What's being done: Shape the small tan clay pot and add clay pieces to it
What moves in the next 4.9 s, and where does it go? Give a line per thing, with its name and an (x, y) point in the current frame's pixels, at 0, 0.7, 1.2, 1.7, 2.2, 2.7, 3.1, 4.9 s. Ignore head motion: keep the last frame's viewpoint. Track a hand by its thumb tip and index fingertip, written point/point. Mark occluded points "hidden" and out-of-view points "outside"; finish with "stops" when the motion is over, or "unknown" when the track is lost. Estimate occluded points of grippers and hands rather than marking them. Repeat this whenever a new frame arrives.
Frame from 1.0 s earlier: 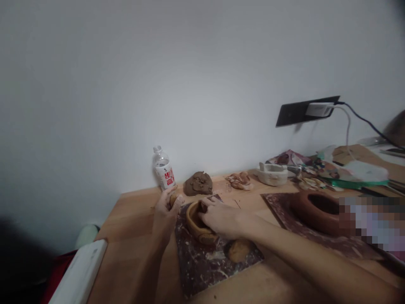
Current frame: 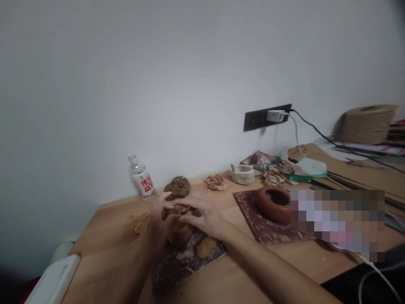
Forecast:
small tan clay piece: (179, 209) (184, 206) (183, 205) (183, 209) (180, 207) (181, 204) (161, 198) (164, 199)
smartphone with lit screen: (327, 220) (327, 220) (327, 220) (327, 220) (327, 220) (327, 220) (327, 220) (336, 225)
right hand: (178, 219)/(174, 205) (184, 208)/(182, 209) (181, 213)/(181, 207) (187, 203)/(189, 216) (185, 204)/(180, 213) (189, 198)/(187, 209) (189, 199)/(190, 202) (369, 252)/(362, 251)

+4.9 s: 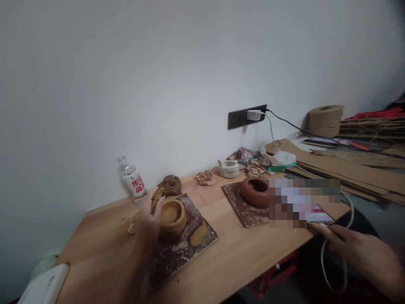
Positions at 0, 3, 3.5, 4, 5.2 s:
small tan clay piece: (156, 198) (158, 199) (155, 199) (159, 205) (165, 202)
left hand: (161, 198)/(157, 189) (161, 199)/(162, 196) (160, 206)/(160, 194) (160, 210)/(160, 202) (162, 205)/(163, 198)

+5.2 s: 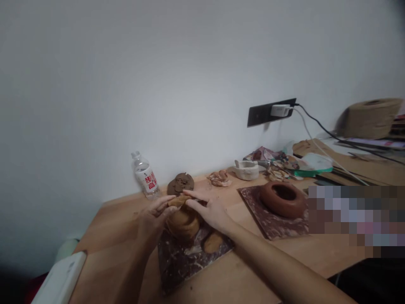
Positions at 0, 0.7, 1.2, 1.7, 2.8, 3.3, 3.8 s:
small tan clay piece: (179, 201) (185, 210) (186, 207) (192, 208) (206, 187) (211, 184) (211, 189)
left hand: (175, 205)/(177, 196) (185, 214)/(184, 202) (182, 217)/(185, 200) (185, 218)/(186, 201) (177, 208)/(179, 201) unknown
right hand: (187, 199)/(180, 193) (187, 208)/(182, 208) (183, 226)/(180, 207) (183, 218)/(184, 206) (206, 178)/(205, 184) (214, 173)/(211, 182) (204, 190)/(209, 194)

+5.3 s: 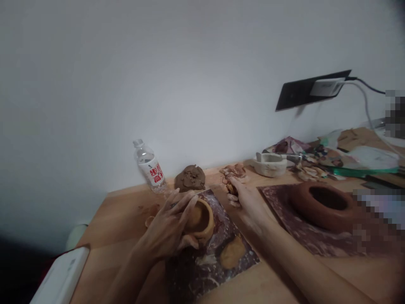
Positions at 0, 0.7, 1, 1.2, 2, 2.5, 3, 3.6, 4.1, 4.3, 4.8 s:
small tan clay piece: (232, 188) (231, 188) (231, 188) (231, 188) (231, 189) (231, 189) (231, 191) (227, 199) stops
left hand: (199, 250)/(199, 196) (203, 244)/(201, 196) (201, 242)/(199, 196) (201, 241)/(200, 196) (204, 240)/(202, 195) (202, 238)/(205, 198) (177, 229)/(184, 196) (183, 249)/(184, 210) (182, 249)/(183, 212) (181, 248)/(184, 212) (183, 252)/(186, 212)
right hand: (227, 176)/(227, 185) (225, 177)/(226, 184) (226, 177)/(226, 186) (227, 177)/(225, 184) (226, 176)/(225, 185) (225, 177)/(225, 185) (226, 180)/(224, 187) (226, 189)/(224, 202) (227, 192)/(223, 202) (227, 192)/(224, 204) (227, 192)/(225, 205)

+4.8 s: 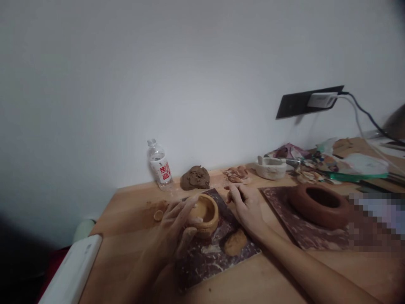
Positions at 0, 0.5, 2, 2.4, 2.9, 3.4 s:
small tan clay piece: (231, 195) hidden (230, 186) (229, 184) (232, 182) hidden
left hand: (195, 231)/(198, 198) (201, 252)/(211, 220) (174, 198)/(173, 184) (178, 191)/(182, 183) (187, 202)/(191, 187) (184, 202)/(185, 189)
right hand: (232, 186)/(230, 199) (233, 182)/(232, 195) (230, 182)/(229, 182) (234, 178)/(228, 183) (231, 177)/(233, 184) (240, 172)/(248, 190)

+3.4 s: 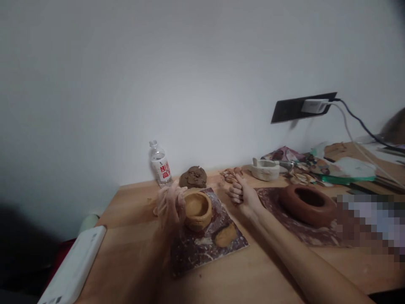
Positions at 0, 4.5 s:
right hand: (233, 172)/(240, 189) (239, 184)/(217, 166)

